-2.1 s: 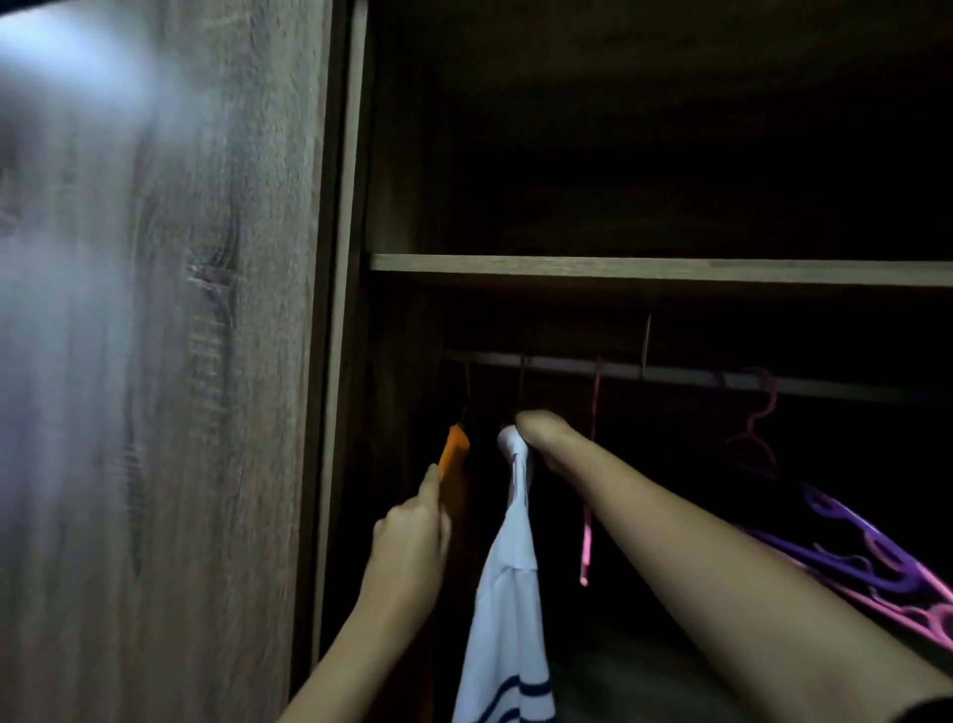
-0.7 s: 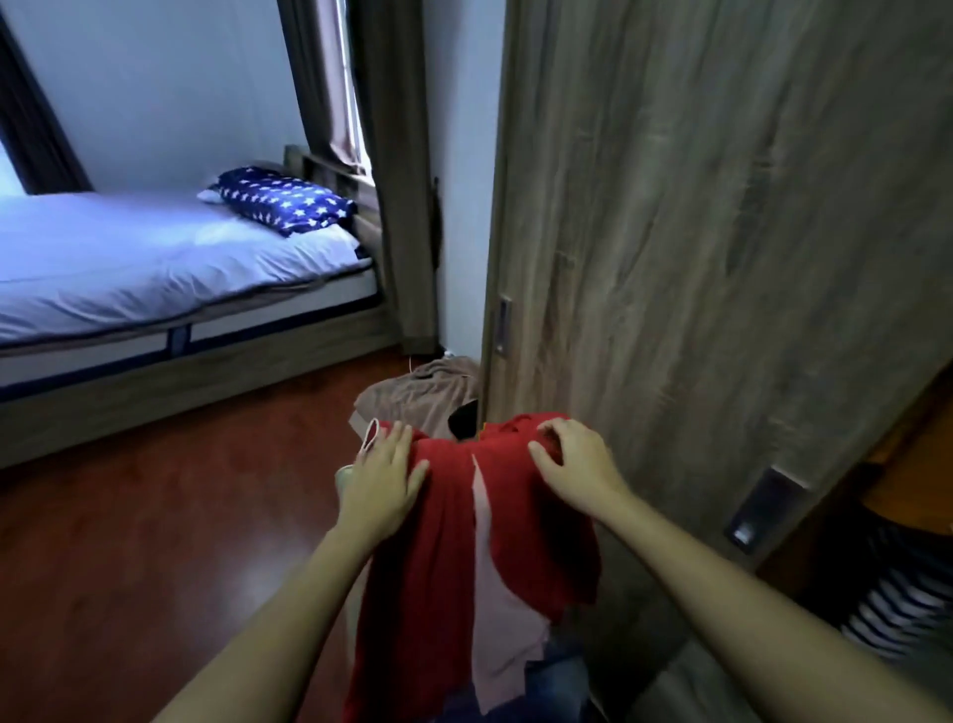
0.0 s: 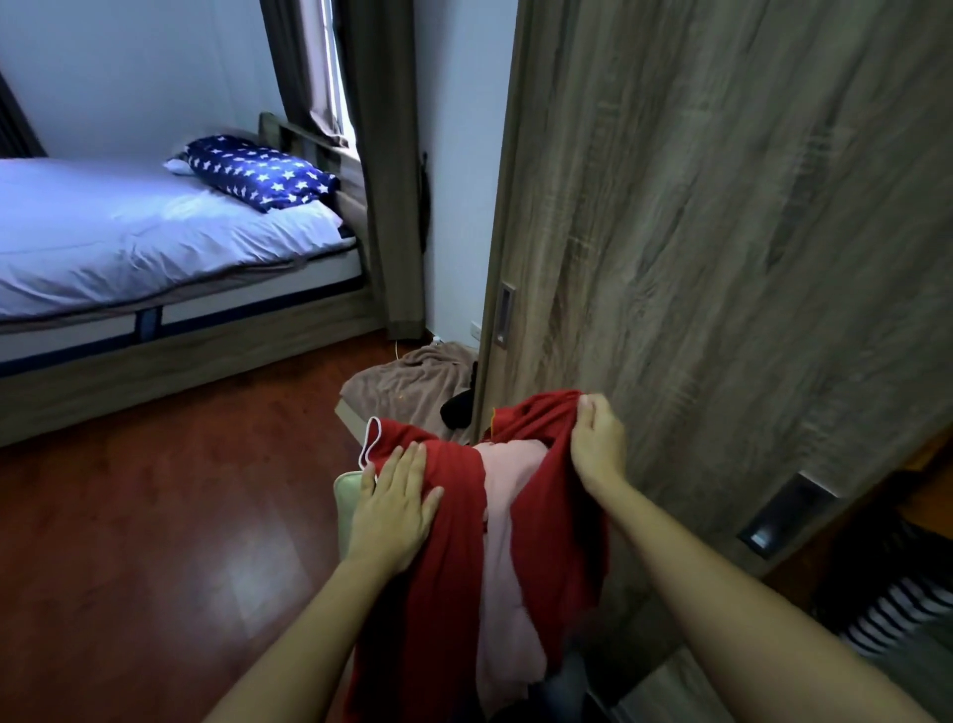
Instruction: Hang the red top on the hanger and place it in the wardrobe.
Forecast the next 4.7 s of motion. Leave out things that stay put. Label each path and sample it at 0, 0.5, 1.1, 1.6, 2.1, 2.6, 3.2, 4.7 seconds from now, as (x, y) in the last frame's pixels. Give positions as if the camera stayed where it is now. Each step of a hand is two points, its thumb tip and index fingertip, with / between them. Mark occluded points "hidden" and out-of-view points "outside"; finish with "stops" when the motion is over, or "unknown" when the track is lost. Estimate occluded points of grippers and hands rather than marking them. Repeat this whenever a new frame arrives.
red polo with yellow trim: (558, 522) (751, 380) outside (948, 683) outside outside outside outside
left hand: (435, 479)/(415, 473) (582, 393)/(502, 325) (941, 315)/(893, 324) outside/(935, 493) (793, 426)/(804, 410) outside outside outside
right hand: (588, 397)/(576, 408) outside outside outside outside outside unknown

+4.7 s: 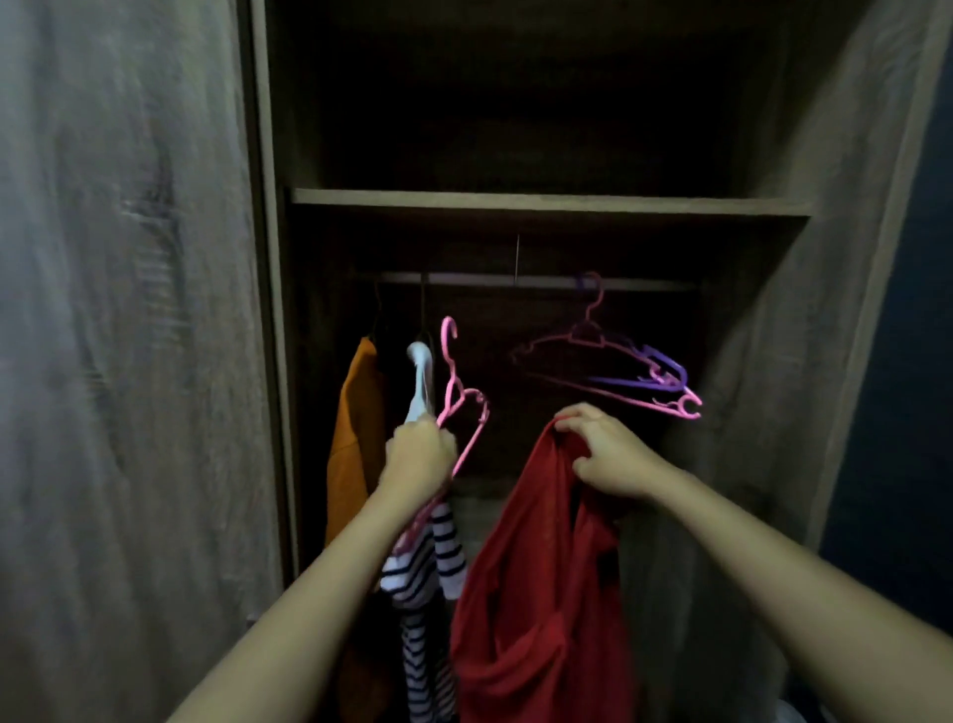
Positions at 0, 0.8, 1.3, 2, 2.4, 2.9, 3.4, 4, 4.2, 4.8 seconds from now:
red polo with yellow trim: (543, 604) (515, 646) outside outside outside outside (481, 718) (490, 666) (496, 681) outside
pink plastic hanger: (451, 417) (418, 534) (457, 471) (526, 542) (566, 510) (423, 447) (473, 436) (541, 397) (553, 417) (514, 495)
left hand: (433, 431)/(425, 436) (368, 568)/(386, 561) (450, 713)/(453, 656) (413, 551)/(408, 508) (454, 561)/(421, 517) (311, 471)/(275, 489) (339, 456)/(329, 493) (294, 615)/(287, 607) (261, 638)/(264, 650) (335, 540)/(354, 523)
right hand: (582, 466)/(552, 431) (452, 503)/(424, 451) (507, 444)/(536, 435) (563, 527)/(605, 547) (605, 480)/(639, 513) (701, 494)/(685, 516) (620, 465)/(648, 482) (678, 441)/(686, 454) (681, 460)/(686, 466) (634, 501)/(645, 520)

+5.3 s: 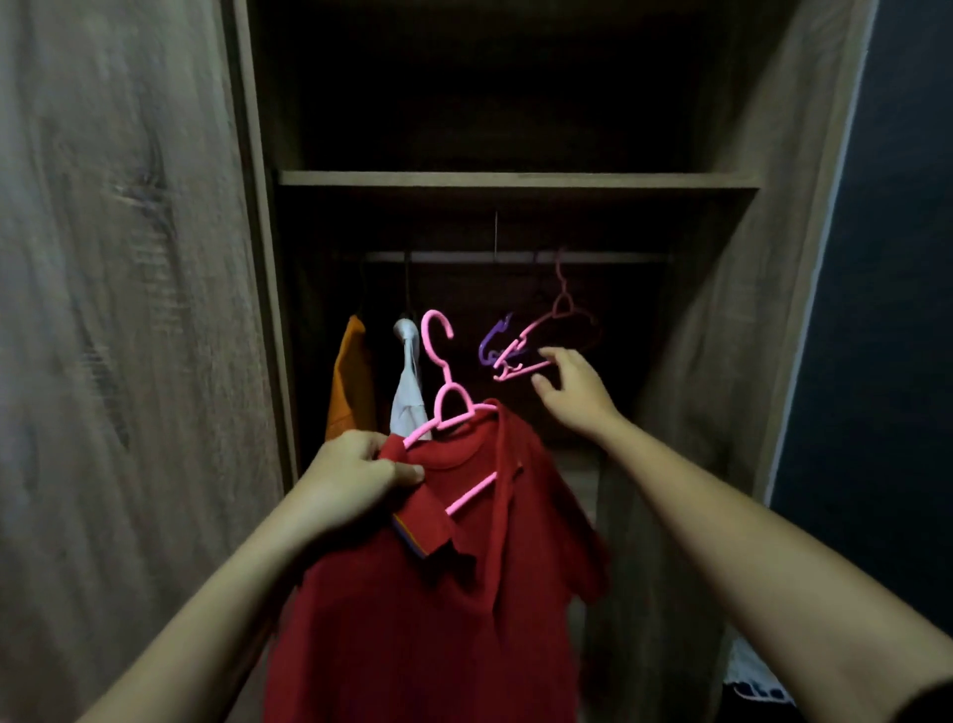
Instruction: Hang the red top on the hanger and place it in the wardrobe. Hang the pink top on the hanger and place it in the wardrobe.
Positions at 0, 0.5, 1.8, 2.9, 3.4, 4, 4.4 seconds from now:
white striped top on a hanger: (408, 402) (408, 402) (438, 469) (397, 467) stops
red polo with yellow trim: (439, 604) (431, 521) (486, 445) stops
pink polo shirt: outside outside outside outside outside outside (68, 702)
pink plastic hanger: (453, 417) (438, 375) (461, 297) stops
purple plastic hanger: (496, 341) (484, 360) (548, 341) stops
left hand: (420, 470)/(415, 482) (445, 402)/(434, 415) (472, 288)/(451, 292) outside outside outside (88, 552)/(82, 513)
right hand: (535, 382)/(541, 356) (467, 332)/(476, 334) (559, 366)/(552, 343) outside outside (23, 372)/outside (155, 351)/(127, 379)

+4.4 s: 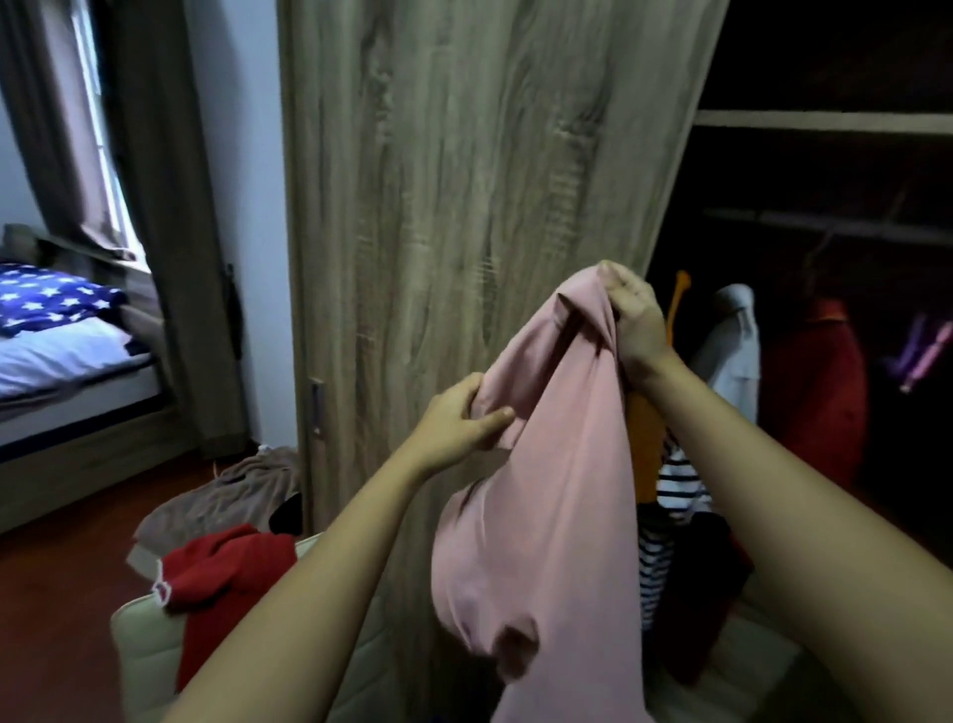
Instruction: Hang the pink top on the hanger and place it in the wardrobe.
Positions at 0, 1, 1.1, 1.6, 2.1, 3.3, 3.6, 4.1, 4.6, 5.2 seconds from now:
pink polo shirt: (558, 522) (591, 544) (573, 551) (628, 675) (611, 661) (632, 684) (653, 698) (604, 639) (603, 610) (715, 649)
left hand: (519, 417)/(502, 386) (600, 264)/(610, 270) (521, 268)/(508, 276) (627, 442)/(613, 466) (589, 426)/(582, 439) (559, 490)/(561, 473) (611, 497)/(630, 499) (673, 428)/(681, 421) (507, 438)/(514, 420) (616, 444)/(605, 434)
right hand: (598, 272)/(588, 291) (641, 634)/(647, 608) (664, 594)/(670, 583) (599, 548)/(569, 491) (662, 615)/(686, 616) (811, 580)/(803, 593) (827, 573)/(792, 591) (677, 582)/(668, 554) (741, 487)/(695, 441) (883, 557)/(859, 528)

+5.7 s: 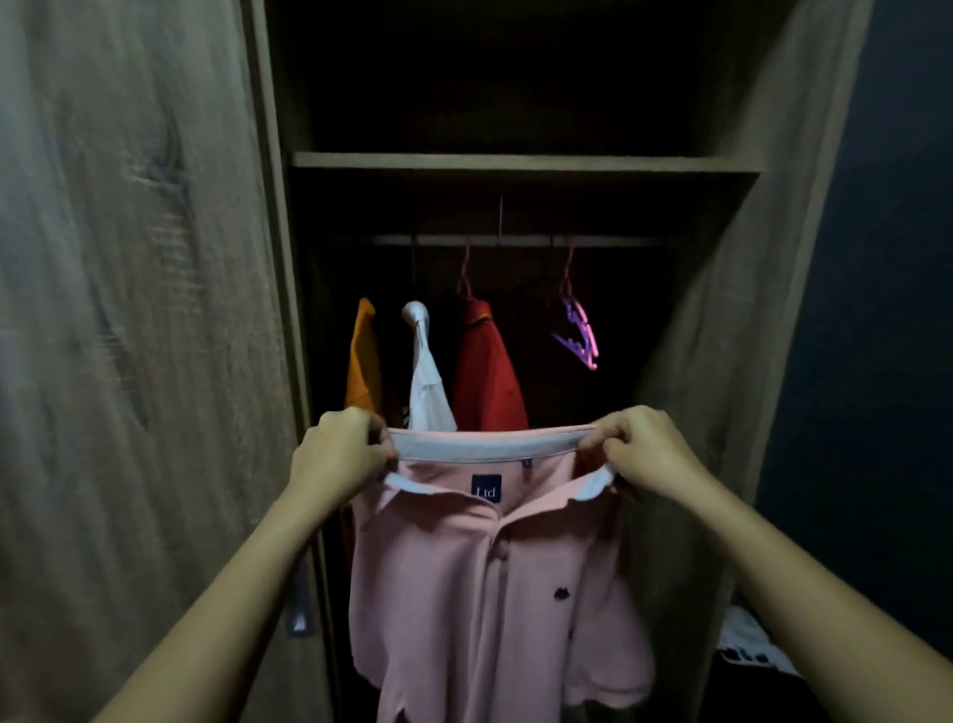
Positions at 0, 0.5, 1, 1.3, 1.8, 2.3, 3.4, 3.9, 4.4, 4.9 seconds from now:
pink polo shirt: (499, 589) (645, 537) (652, 453) (626, 440) (595, 539) (571, 590) (570, 622) (531, 647) (499, 649) (480, 649)
purple plastic hanger: (575, 331) (575, 331) (583, 342) (568, 312) (505, 343) (422, 461) (492, 424) (518, 470) (525, 453) (497, 431)
left hand: (385, 458)/(391, 460) (542, 328)/(535, 317) (588, 302)/(574, 309) (572, 296)/(560, 291) (489, 386)/(487, 375) (343, 522)/(356, 522) (419, 620)/(439, 595) (454, 518)/(455, 488) (419, 485)/(392, 481) (354, 434)/(341, 471)
right hand: (617, 445)/(579, 445) (638, 404)/(616, 406) (677, 385)/(653, 386) (662, 388)/(640, 386) (617, 438)/(601, 413) (590, 445)/(568, 414) (545, 417)/(589, 428) (548, 469)/(583, 491) (571, 438)/(573, 449) (613, 451)/(619, 458)

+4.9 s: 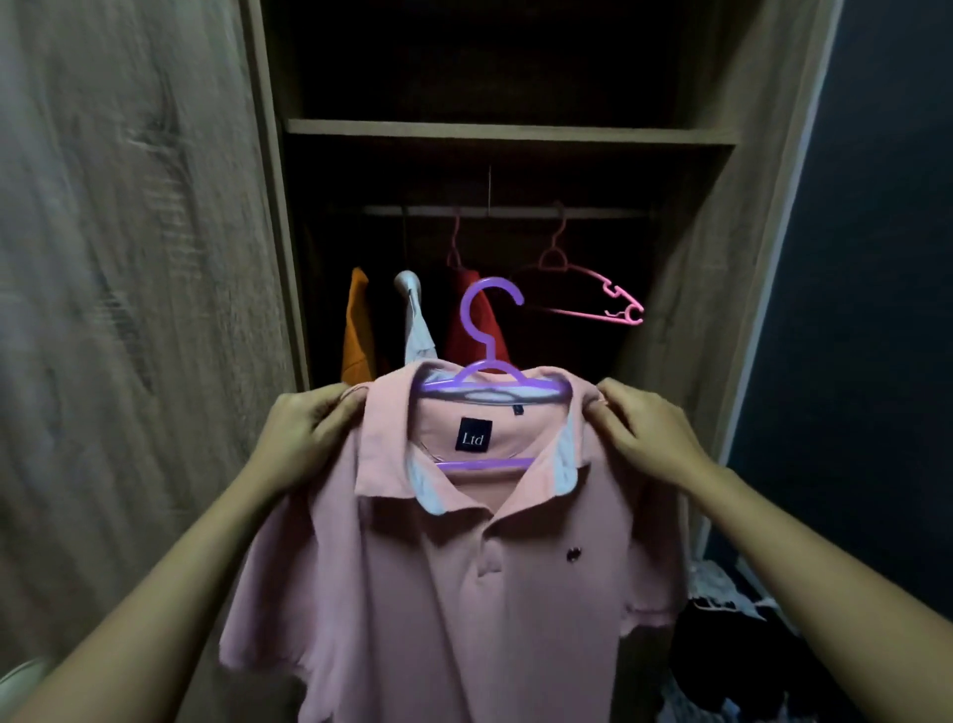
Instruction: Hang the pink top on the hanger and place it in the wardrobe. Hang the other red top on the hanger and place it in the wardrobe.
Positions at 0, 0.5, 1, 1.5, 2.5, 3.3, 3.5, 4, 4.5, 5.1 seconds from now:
red polo with yellow trim: (472, 328) (472, 328) (472, 328) (472, 328) (509, 411) (498, 371) (498, 371) (498, 371) hidden hidden
pink polo shirt: (476, 574) (502, 566) (522, 540) (511, 551) (587, 407) (533, 362) (535, 369) (538, 343) hidden hidden
red top with white trim: hidden hidden hidden hidden hidden hidden hidden (31, 675) (31, 675) outside
purple plastic hanger: (490, 385) (502, 365) (546, 342) (531, 374) (567, 293) (518, 236) (520, 232) hidden hidden hidden
left hand: (358, 388)/(345, 424) (359, 447)/(355, 424) (276, 498)/(267, 491) (406, 448)/(397, 456) (514, 331)/(501, 311) (494, 321)/(495, 289) (498, 307)/(490, 279) (311, 399)/(289, 378) outside outside
right hand: (595, 401)/(601, 410) (601, 375)/(604, 377) (642, 361)/(646, 359) (602, 374)/(600, 370) (565, 324)/(559, 312) (511, 265)/(504, 263) (514, 261)/(521, 252) (368, 348)/(354, 326) outside outside

